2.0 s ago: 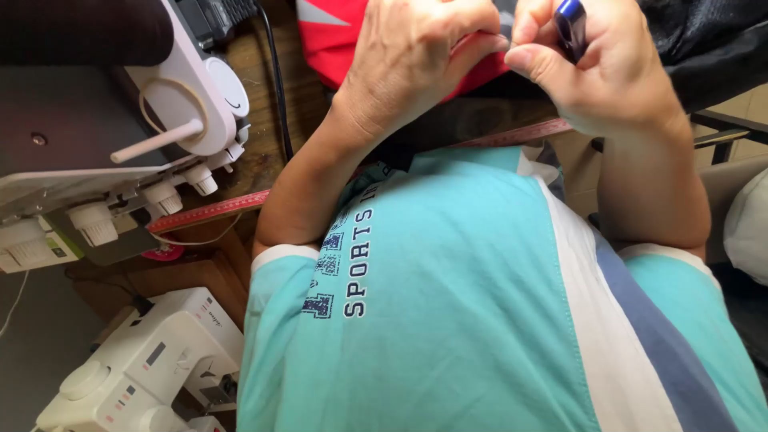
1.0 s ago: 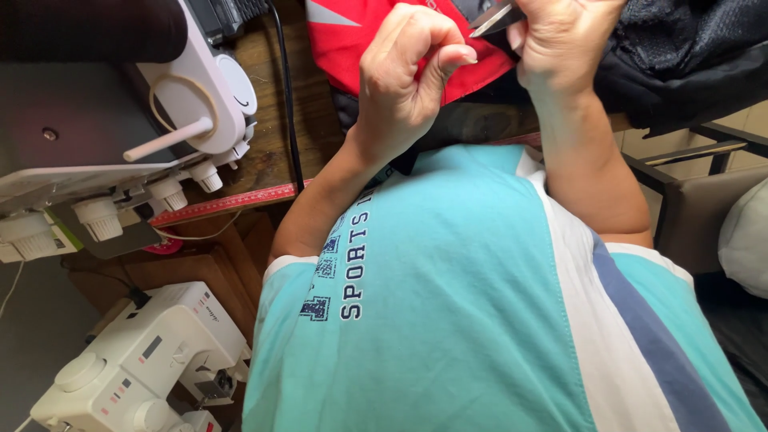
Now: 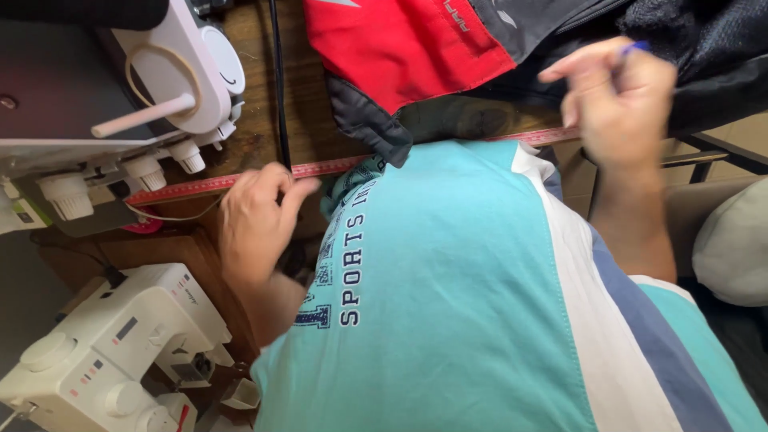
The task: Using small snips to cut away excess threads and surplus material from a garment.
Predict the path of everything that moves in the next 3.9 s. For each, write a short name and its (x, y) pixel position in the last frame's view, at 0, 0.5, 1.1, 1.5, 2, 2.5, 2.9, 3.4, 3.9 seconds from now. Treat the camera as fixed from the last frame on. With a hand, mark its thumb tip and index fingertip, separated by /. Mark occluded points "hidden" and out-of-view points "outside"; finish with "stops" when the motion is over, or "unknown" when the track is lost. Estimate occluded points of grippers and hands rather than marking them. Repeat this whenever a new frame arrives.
blue-handled thread snips: (626, 56) (587, 73) (544, 115) (546, 118) (552, 111) (605, 120) (588, 114) (565, 138) (526, 139)
red, grey and black Honda jacket: (504, 42) (500, 61) (500, 72) (500, 74) (503, 69) (481, 69) (485, 63) (481, 68) (463, 75)
left hand: (314, 184)/(282, 198) (472, 107)/(452, 99) (463, 124)/(450, 97) (464, 118)/(459, 96) (465, 103)/(461, 84) (424, 74)/(473, 62) (427, 82)/(482, 69) (422, 81)/(490, 79) (424, 82)/(496, 84)
right hand: (578, 47)/(559, 74) (523, 64)/(567, 56) (478, 106)/(533, 91) (481, 98)/(537, 95) (488, 91)/(552, 83) (533, 92)/(559, 88) (502, 63)/(523, 126) (495, 81)/(510, 140) (493, 85)/(499, 83)

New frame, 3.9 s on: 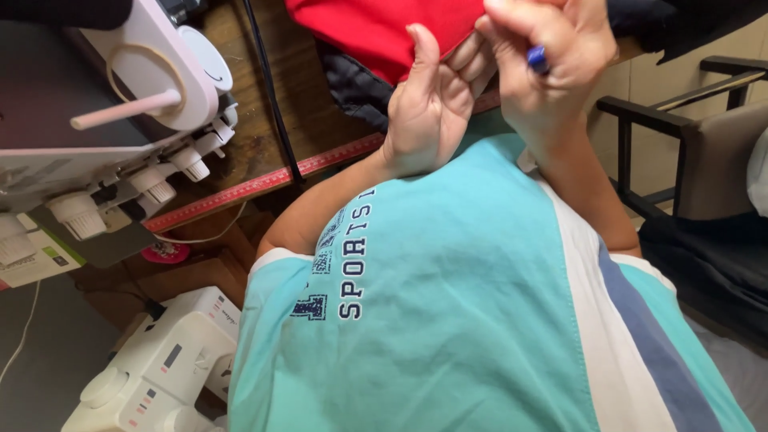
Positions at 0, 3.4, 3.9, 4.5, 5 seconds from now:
blue-handled thread snips: (538, 59) hidden outside outside outside
red, grey and black Honda jacket: (456, 22) outside outside outside outside
left hand: (416, 32)/(493, 14) outside outside outside outside

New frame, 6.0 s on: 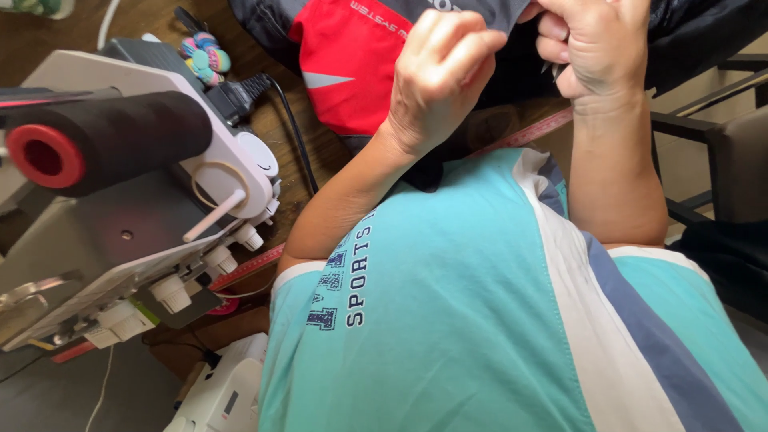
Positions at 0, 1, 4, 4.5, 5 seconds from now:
blue-handled thread snips: (557, 65) (677, 22) outside outside (677, 32)
red, grey and black Honda jacket: (510, 42) (514, 24) (502, 28) (507, 19) (509, 24)
left hand: (489, 36)/(497, 35) (492, 38)/(567, 11) (479, 33)/(544, 6) (480, 30)/(539, 5) (485, 46)/(532, 20)
right hand: outside/(557, 0) (563, 7)/(602, 14) (529, 24)/(595, 11) outside outside

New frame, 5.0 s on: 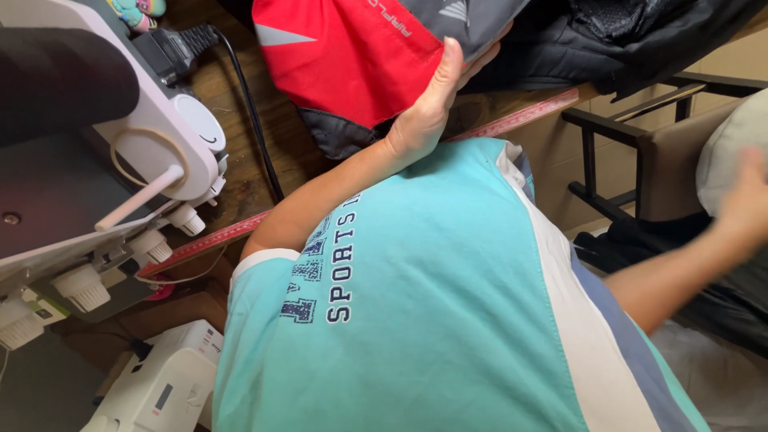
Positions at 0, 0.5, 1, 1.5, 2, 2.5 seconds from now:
blue-handled thread snips: (636, 61) (537, 97) (543, 88) (560, 78) hidden hidden
red, grey and black Honda jacket: (480, 26) (473, 33) (474, 34) (470, 26) (490, 17) outside
left hand: (455, 47)/(502, 25) (438, 42)/(516, 54) (435, 34)/(513, 31) (435, 42)/(506, 32) (527, 34)/outside outside
right hand: (722, 138)/(739, 152) (482, 50)/(490, 77) (495, 34)/(515, 12) (519, 33)/(514, 51) outside unknown

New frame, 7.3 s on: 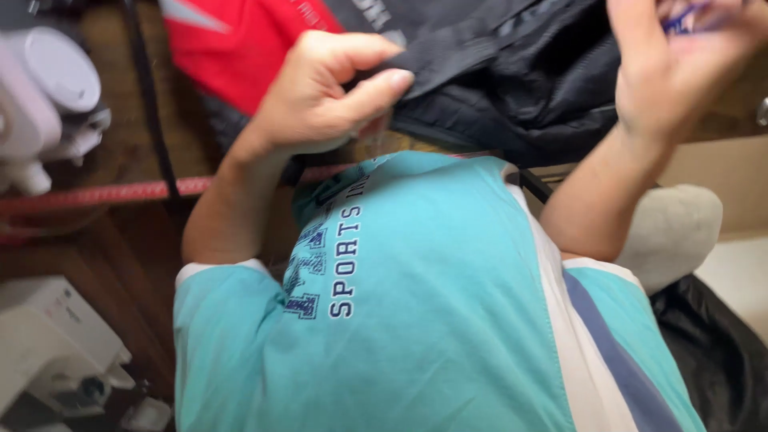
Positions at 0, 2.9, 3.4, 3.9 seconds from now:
blue-handled thread snips: (690, 22) (490, 107) (381, 82) (346, 97)
red, grey and black Honda jacket: (432, 54) hidden (339, 77) (295, 114)
right hand: outside/(667, 18) (444, 90)/(462, 70) (375, 48)/(341, 50) (297, 80)/(294, 75)

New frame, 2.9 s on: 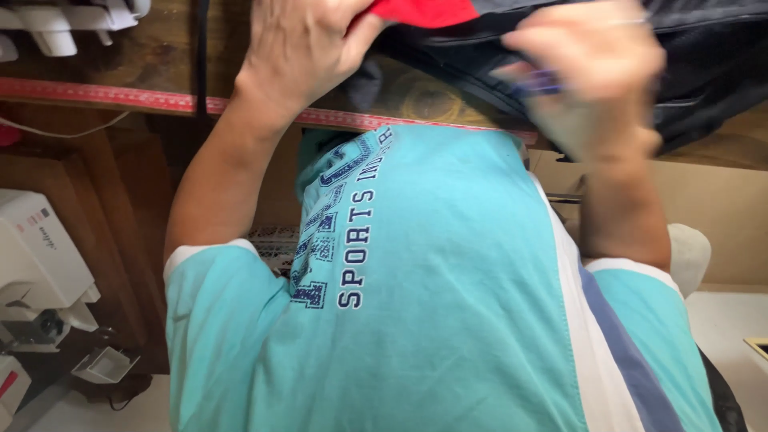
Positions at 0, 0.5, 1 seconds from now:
blue-handled thread snips: (538, 84) (435, 34) (403, 34)
red, grey and black Honda jacket: hidden (392, 21) (349, 37)
right hand: (496, 56)/(517, 41) outside (356, 3)/(352, 1)

